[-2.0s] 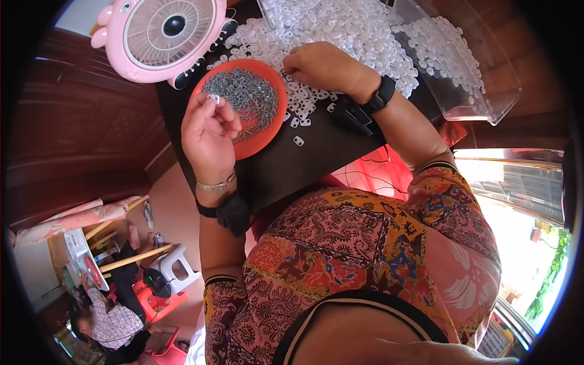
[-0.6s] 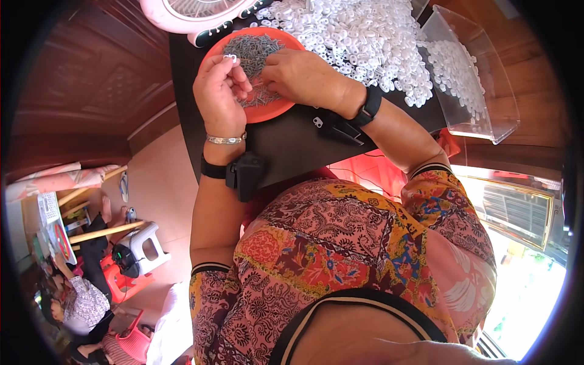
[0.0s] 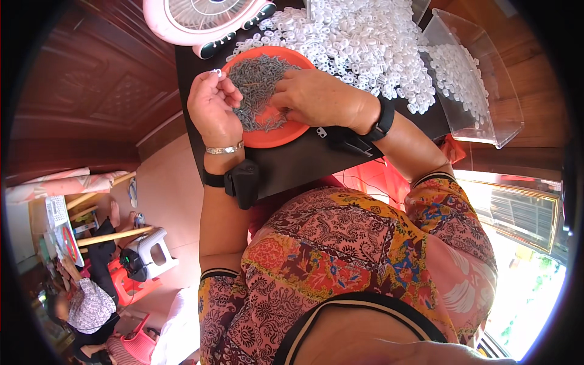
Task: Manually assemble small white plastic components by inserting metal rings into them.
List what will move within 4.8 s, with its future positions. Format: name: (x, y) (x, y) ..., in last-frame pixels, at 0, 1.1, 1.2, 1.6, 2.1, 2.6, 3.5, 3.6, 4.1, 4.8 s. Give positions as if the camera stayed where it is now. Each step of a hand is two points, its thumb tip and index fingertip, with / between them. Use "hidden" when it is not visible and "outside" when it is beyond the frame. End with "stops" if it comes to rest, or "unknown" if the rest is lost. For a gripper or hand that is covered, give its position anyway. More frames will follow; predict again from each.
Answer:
small white two-hole plastic plate: (216, 73) (248, 72) (250, 72) (268, 78) (271, 80) (270, 82) (260, 77) (263, 78) stops
small white rounded plastic cap: hidden hidden hidden hidden hidden hidden hidden (299, 38) (271, 67) (273, 64)
left hand: (214, 73)/(221, 76) (243, 72)/(250, 75) (246, 73)/(253, 76) (265, 77)/(271, 85) (270, 80)/(273, 86) (267, 81)/(273, 87) (257, 77)/(261, 82) (261, 77)/(266, 82) (262, 76)/(272, 77) (262, 79)/(267, 84)
right hand: (290, 114)/(284, 107) (279, 77)/(272, 72) (279, 76)/(272, 70) unknown

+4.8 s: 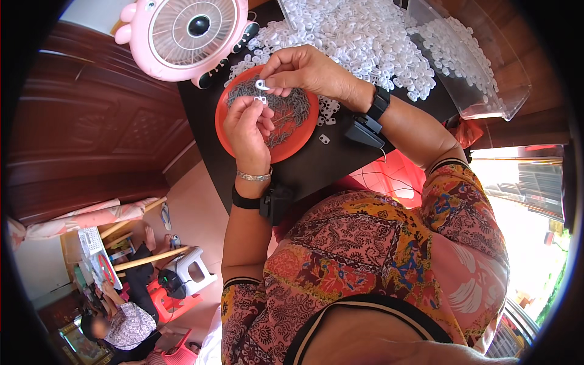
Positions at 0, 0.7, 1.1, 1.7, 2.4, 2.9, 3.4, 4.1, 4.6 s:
small white two-hole plastic plate: (260, 99) (262, 101) (258, 98) (265, 103) (281, 131) (270, 119) (269, 112) (266, 101) (275, 103)
small white rounded plastic cap: (262, 85) (262, 90) (259, 94) (266, 101) hidden hidden (270, 99) stops
left hand: (256, 101)/(262, 104) (258, 102)/(264, 105) (256, 102)/(262, 105) (254, 99)/(268, 100) (226, 102)/(239, 99) (228, 102)/(241, 100) (230, 101)/(242, 99) (256, 100)/(265, 101) (273, 105)/(280, 108)
right hand: (269, 83)/(264, 82) (269, 92)/(264, 86) (269, 105)/(260, 93) (269, 113)/(256, 96) (284, 122)/(274, 116) (283, 123)/(275, 117) (291, 123)/(282, 119) (269, 96)/(267, 95) (267, 98)/(262, 94)

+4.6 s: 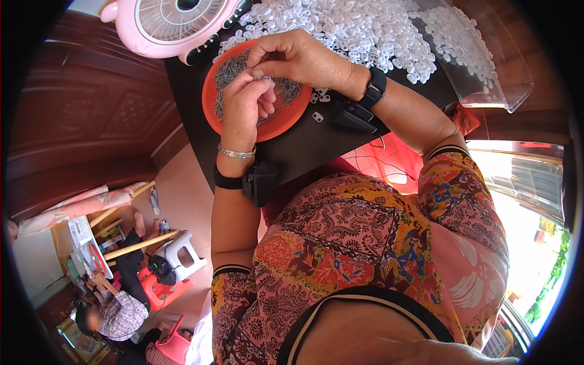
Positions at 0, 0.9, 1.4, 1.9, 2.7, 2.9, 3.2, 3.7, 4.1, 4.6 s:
small white two-hole plastic plate: (266, 78) (231, 74) (231, 74) (230, 73) (241, 72) (246, 72) (246, 72) (252, 72) (255, 74) (237, 74)
left hand: (265, 80)/(272, 84) (230, 76)/(239, 80) (228, 75)/(239, 80) (228, 74)/(239, 80) (240, 75)/(248, 79) (241, 74)/(251, 77) (244, 74)/(253, 78) (252, 74)/(260, 80) (254, 75)/(263, 82) (235, 76)/(245, 81)
right hand: (258, 72)/(253, 68) (274, 102)/(272, 96) (276, 107)/(270, 101) (272, 113)/(269, 108) (259, 73)/(265, 72) (261, 70)/(265, 70) (262, 65)/(262, 63) (264, 70)/(264, 66) (264, 72)/(267, 67) (264, 62)/(260, 57)

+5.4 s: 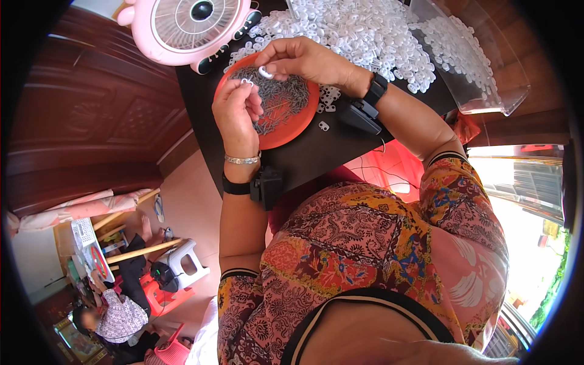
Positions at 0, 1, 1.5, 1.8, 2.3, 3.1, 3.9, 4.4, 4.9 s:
small white two-hole plastic plate: (247, 82) (250, 81) (255, 83) (252, 83) (255, 82) (230, 81) (236, 82) stops
small white rounded plastic cap: (265, 72) (266, 79) (264, 70) (265, 70) (267, 87) (245, 83) (250, 83) stops
left hand: (245, 84)/(253, 88) (247, 84)/(258, 82) (253, 85)/(262, 87) (249, 85)/(258, 86) (251, 84)/(258, 83) (226, 84)/(237, 82) (233, 84)/(242, 84) stops
right hand: (269, 71)/(259, 68) (269, 79)/(266, 75) (268, 67)/(264, 66) (269, 68)/(265, 67) (269, 83)/(264, 77) (277, 105)/(276, 100) (272, 79)/(268, 75) (272, 84)/(268, 79) (276, 99)/(271, 96)

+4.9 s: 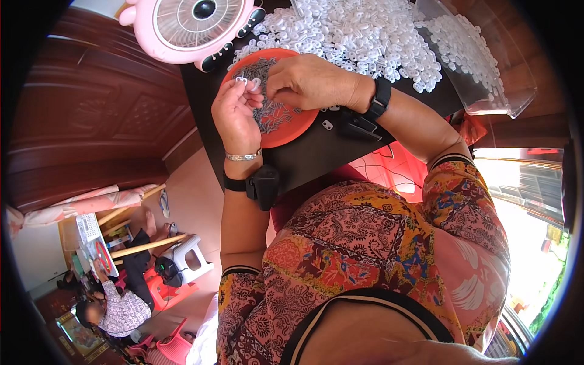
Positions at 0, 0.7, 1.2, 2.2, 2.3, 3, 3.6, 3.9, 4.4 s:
small white two-hole plastic plate: (241, 80) (252, 80) (261, 80) (258, 79) (258, 79) (265, 83) (268, 85) (272, 82) (312, 22)
small white rounded plastic cap: (255, 83) (269, 89) (266, 66) (260, 75) (259, 76) (266, 82) (269, 83) (273, 80) (313, 21)
left hand: (238, 82)/(246, 81) (248, 82)/(258, 80) (258, 82)/(267, 82) (255, 83)/(264, 83) (255, 83)/(264, 82) (255, 81)/(271, 82) (254, 83)/(267, 83) (260, 82)/(271, 85) (243, 84)/(258, 85)
right hand: (280, 97)/(274, 95) (273, 88)/(270, 83) (272, 63)/(266, 61) (267, 80)/(259, 72) (267, 83)/(259, 74) (268, 97)/(259, 76) (270, 97)/(260, 83) (272, 94)/(264, 85) (291, 28)/(286, 11)

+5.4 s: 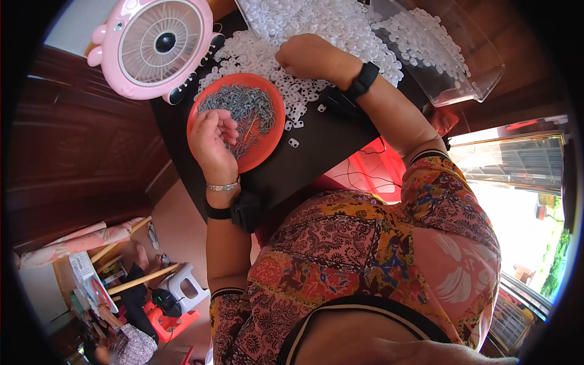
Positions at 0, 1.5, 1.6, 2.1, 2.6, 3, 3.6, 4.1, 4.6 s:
small white two-hole plastic plate: hidden (207, 109) (208, 111) (214, 110) (226, 109) (227, 110) (233, 113) (215, 110) (220, 111)
left hand: (211, 113)/(224, 113) (209, 110)/(218, 114) (206, 111)/(216, 114) (213, 111)/(219, 116) (223, 110)/(230, 117) (225, 111)/(231, 120) (227, 113)/(233, 122) (211, 111)/(221, 117) (218, 112)/(225, 117)
right hand: (292, 68)/(291, 66) (236, 103)/(235, 96) (247, 110)/(242, 105) (229, 107)/(229, 106) (220, 99)/(227, 104) (222, 103)/(228, 107) (224, 107)/(232, 108) (270, 46)/(273, 43) (267, 70)/(263, 64)

